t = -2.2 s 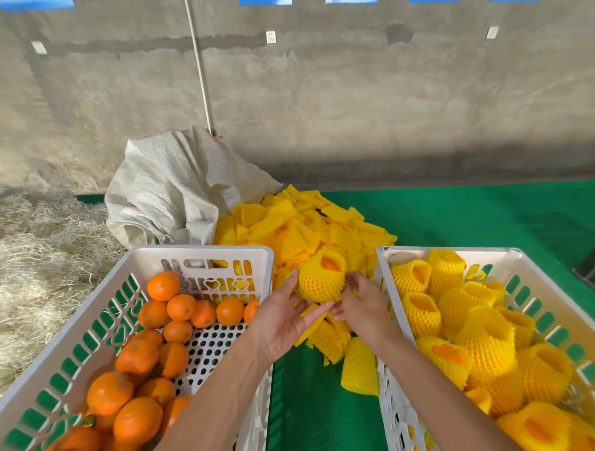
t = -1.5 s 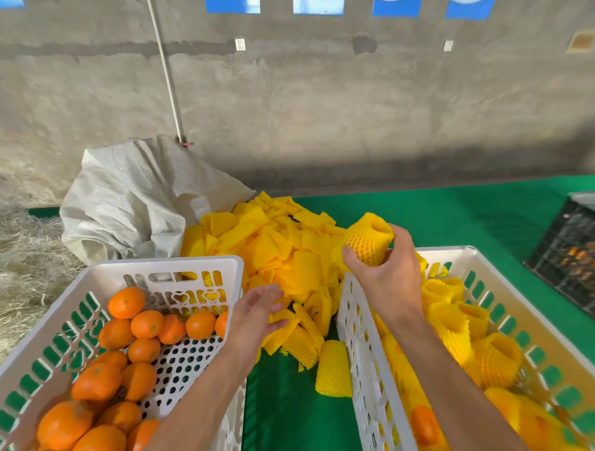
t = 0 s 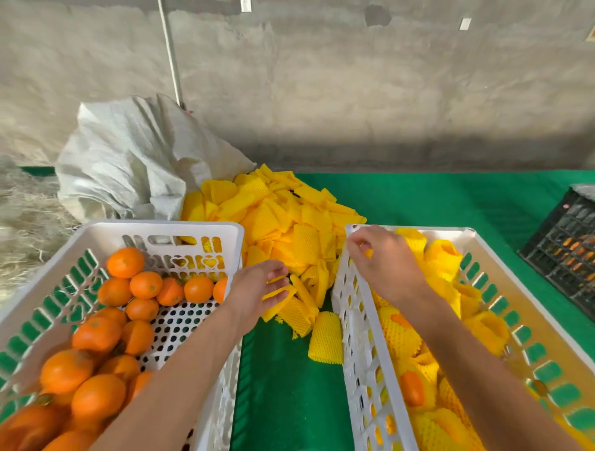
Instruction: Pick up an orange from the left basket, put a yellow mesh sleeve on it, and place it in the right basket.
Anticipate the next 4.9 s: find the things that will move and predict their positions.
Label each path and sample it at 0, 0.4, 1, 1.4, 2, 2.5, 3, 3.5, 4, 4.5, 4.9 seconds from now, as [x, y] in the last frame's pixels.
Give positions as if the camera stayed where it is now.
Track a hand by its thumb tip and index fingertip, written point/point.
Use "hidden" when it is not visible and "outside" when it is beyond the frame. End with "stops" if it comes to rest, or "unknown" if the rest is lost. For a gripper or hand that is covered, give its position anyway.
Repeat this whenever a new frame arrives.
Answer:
orange: [146, 285] [146, 285] [146, 285] [147, 281] [235, 235] [265, 248] [254, 251] [262, 260] [262, 253] [302, 257] [297, 262]
yellow mesh sleeve: hidden hidden [258, 253] [260, 259] [271, 233] [285, 247] [280, 254] [294, 274] [295, 267] [285, 282] [285, 287]
left hand: [282, 263]/[286, 265] [236, 229]/[269, 236] [198, 229]/[215, 234] [166, 281]/[115, 292] [244, 234]/[224, 238] [286, 240]/[272, 227] [273, 238]/[264, 247] [282, 253]/[266, 246] [275, 242]/[265, 238] [301, 246]/[300, 245] [292, 243]/[295, 249]
right hand: [353, 241]/[351, 246] [309, 306]/[304, 292] [252, 262]/[266, 237] [253, 266]/[262, 248] [267, 233]/[281, 223] [294, 240]/[287, 242] [297, 247]/[284, 248] [313, 258]/[295, 255] [292, 278]/[291, 262] [286, 284]/[306, 250] [287, 288]/[300, 252]

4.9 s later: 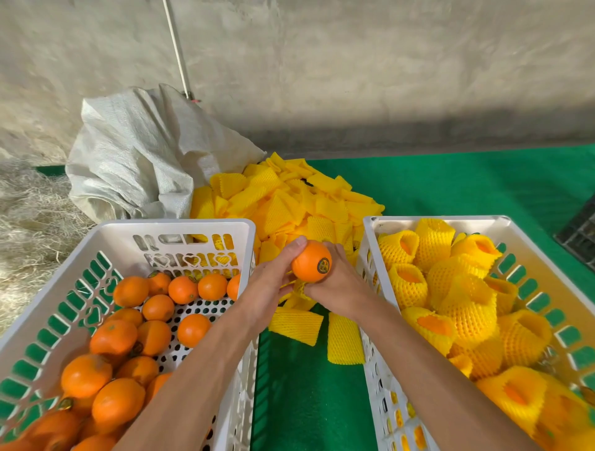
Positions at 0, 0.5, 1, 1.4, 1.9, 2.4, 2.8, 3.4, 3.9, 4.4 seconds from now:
orange: [311, 261] [296, 252] [286, 251] [301, 248] [284, 246] [284, 252] [316, 239] [562, 198] [504, 223] [489, 230]
yellow mesh sleeve: [299, 286] [319, 258] [304, 234] [307, 240] [288, 238] [288, 244] [314, 239] [539, 203] [494, 224] [481, 229]
left hand: [305, 242]/[309, 247] [301, 240]/[296, 249] [290, 236]/[289, 250] [312, 251]/[292, 233] [289, 245]/[280, 227] [294, 245]/[269, 240] [298, 242]/[299, 228] [283, 241]/[296, 243] [286, 245]/[296, 248] [291, 249]/[302, 258]
right hand: [302, 288]/[314, 249] [311, 262]/[310, 237] [302, 248]/[313, 218] [326, 235]/[318, 220] [298, 254]/[304, 227] [302, 254]/[303, 226] [300, 255]/[324, 211] [511, 212]/[550, 211] [483, 236]/[503, 222] [476, 235]/[499, 226]

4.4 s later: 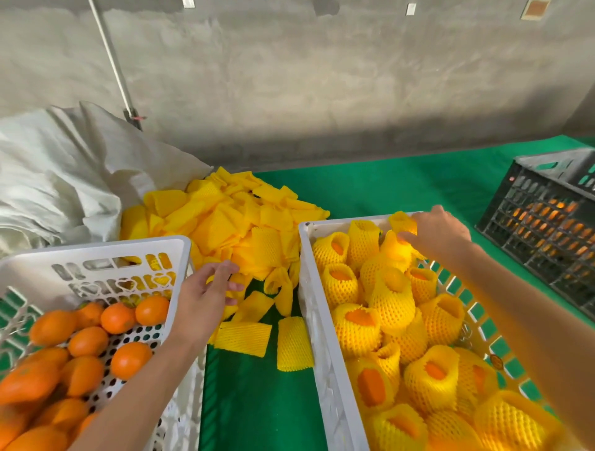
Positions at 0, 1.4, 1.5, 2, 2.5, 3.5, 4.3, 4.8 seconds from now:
orange: [403, 225] [418, 222] [417, 224] [406, 225] [420, 250] hidden hidden hidden
yellow mesh sleeve: [403, 225] [418, 223] [416, 228] [406, 224] [418, 253] [423, 218] [428, 258] [416, 248]
left hand: [224, 261]/[237, 269] [237, 267]/[248, 276] [237, 268]/[249, 278] [238, 271]/[251, 281] [244, 273]/[254, 285] [247, 279]/[254, 291] stops
right hand: [399, 231]/[418, 222] [390, 235]/[424, 257] [387, 237]/[420, 258] [390, 236]/[426, 220] [411, 233]/[435, 246] [398, 253]/[379, 231] [385, 250]/[392, 220] [399, 260]/[407, 222]

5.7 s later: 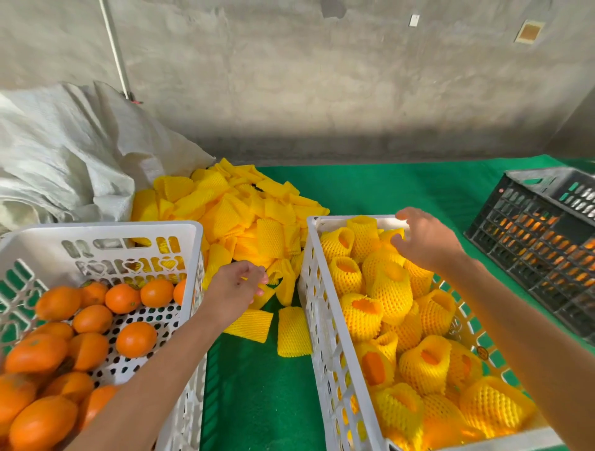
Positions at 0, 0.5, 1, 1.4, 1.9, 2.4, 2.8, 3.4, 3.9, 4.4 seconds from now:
orange: [136, 339] [136, 339] [136, 339] [136, 339] [136, 339] [146, 312] [154, 290] [263, 257] [248, 254] [241, 269]
yellow mesh sleeve: [249, 325] [249, 325] [248, 316] [258, 245] [256, 254] [266, 262] [264, 260] [265, 282] [272, 254] [254, 277]
left hand: [262, 266]/[267, 280] [235, 243]/[239, 247] [213, 229]/[225, 233] [230, 237]/[232, 234] [241, 261]/[240, 237] [167, 324]/[159, 306] [169, 296]/[143, 276] [260, 247]/[263, 248] [248, 242]/[246, 258] [253, 258]/[232, 287]
right hand: [395, 237]/[399, 218] [265, 259]/[261, 239] [241, 307]/[250, 303] [265, 253]/[265, 241] [254, 257]/[256, 254] [261, 261]/[270, 269] [260, 260]/[272, 271] [265, 264]/[266, 262] [270, 242]/[262, 247] [252, 254]/[249, 250]

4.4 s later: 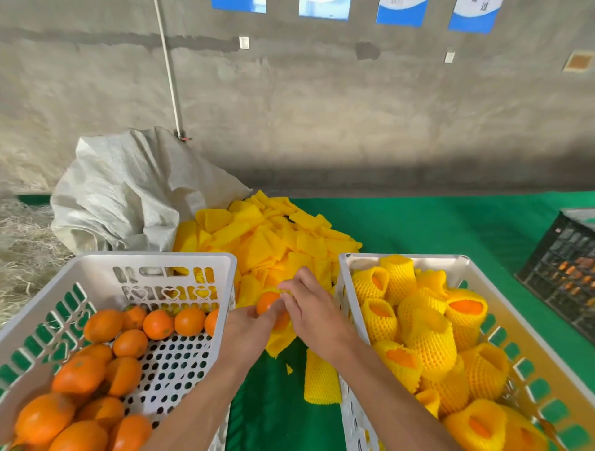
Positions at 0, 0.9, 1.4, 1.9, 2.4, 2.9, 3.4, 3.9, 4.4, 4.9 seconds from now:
orange: [271, 306] [273, 288] [286, 291] [278, 297] [268, 296] [365, 266] [531, 321] [468, 327] [468, 340] [468, 340]
yellow mesh sleeve: [284, 316] [282, 300] [284, 290] [279, 295] [268, 296] [359, 267] [526, 323] [467, 327] [468, 340] [468, 340]
left hand: [283, 295]/[261, 323] [282, 293]/[268, 295] [296, 308]/[255, 267] [296, 296]/[270, 275] [267, 290]/[274, 286] [275, 285]/[291, 281] [348, 289]/[349, 280] [320, 310]/[324, 305] [206, 315]/[212, 308] outside/[178, 442]
right hand: [283, 291]/[280, 286] [283, 304]/[300, 317] [297, 274]/[300, 272] [306, 274]/[306, 277] [275, 321]/[280, 271] [337, 280]/[372, 245] [491, 339]/[533, 316] [469, 329]/[466, 314] [311, 307]/[311, 297] [263, 393]/[267, 373]

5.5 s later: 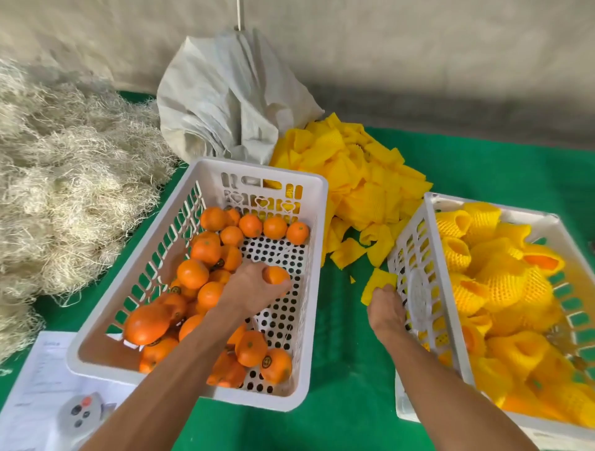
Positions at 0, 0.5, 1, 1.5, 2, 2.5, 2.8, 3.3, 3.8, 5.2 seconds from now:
orange: [274, 277] [354, 282] [382, 306] [351, 294] [413, 278] [501, 295] [495, 312] [509, 341] stops
yellow mesh sleeve: [378, 285] [362, 300] [370, 322] [370, 306] [413, 278] [501, 295] [494, 312] [509, 341] stops
orange: [205, 251] [205, 251] [205, 251] [205, 251] [205, 251] [205, 251] [205, 251] [205, 251] [211, 247] [349, 311]
yellow mesh sleeve: [347, 253] [347, 253] [347, 253] [347, 253] [347, 253] [347, 253] [347, 253] [347, 253] [346, 250] [387, 282]
left hand: [292, 278]/[268, 285] [357, 272]/[361, 272] [400, 302]/[393, 291] [375, 303]/[366, 317] [413, 303]/[419, 296] [502, 314]/[480, 308] [502, 311]/[499, 303] [306, 262]/[299, 248] [226, 248]/[219, 228] [366, 288]/[361, 286]
right hand: [376, 304]/[378, 301] [365, 286]/[375, 285] [382, 314]/[375, 300] [386, 313]/[383, 312] [451, 296]/[466, 267] [537, 304]/[559, 282] [514, 315]/[534, 293] [350, 276]/[356, 256] [333, 265]/[344, 245] [413, 286]/[398, 273]

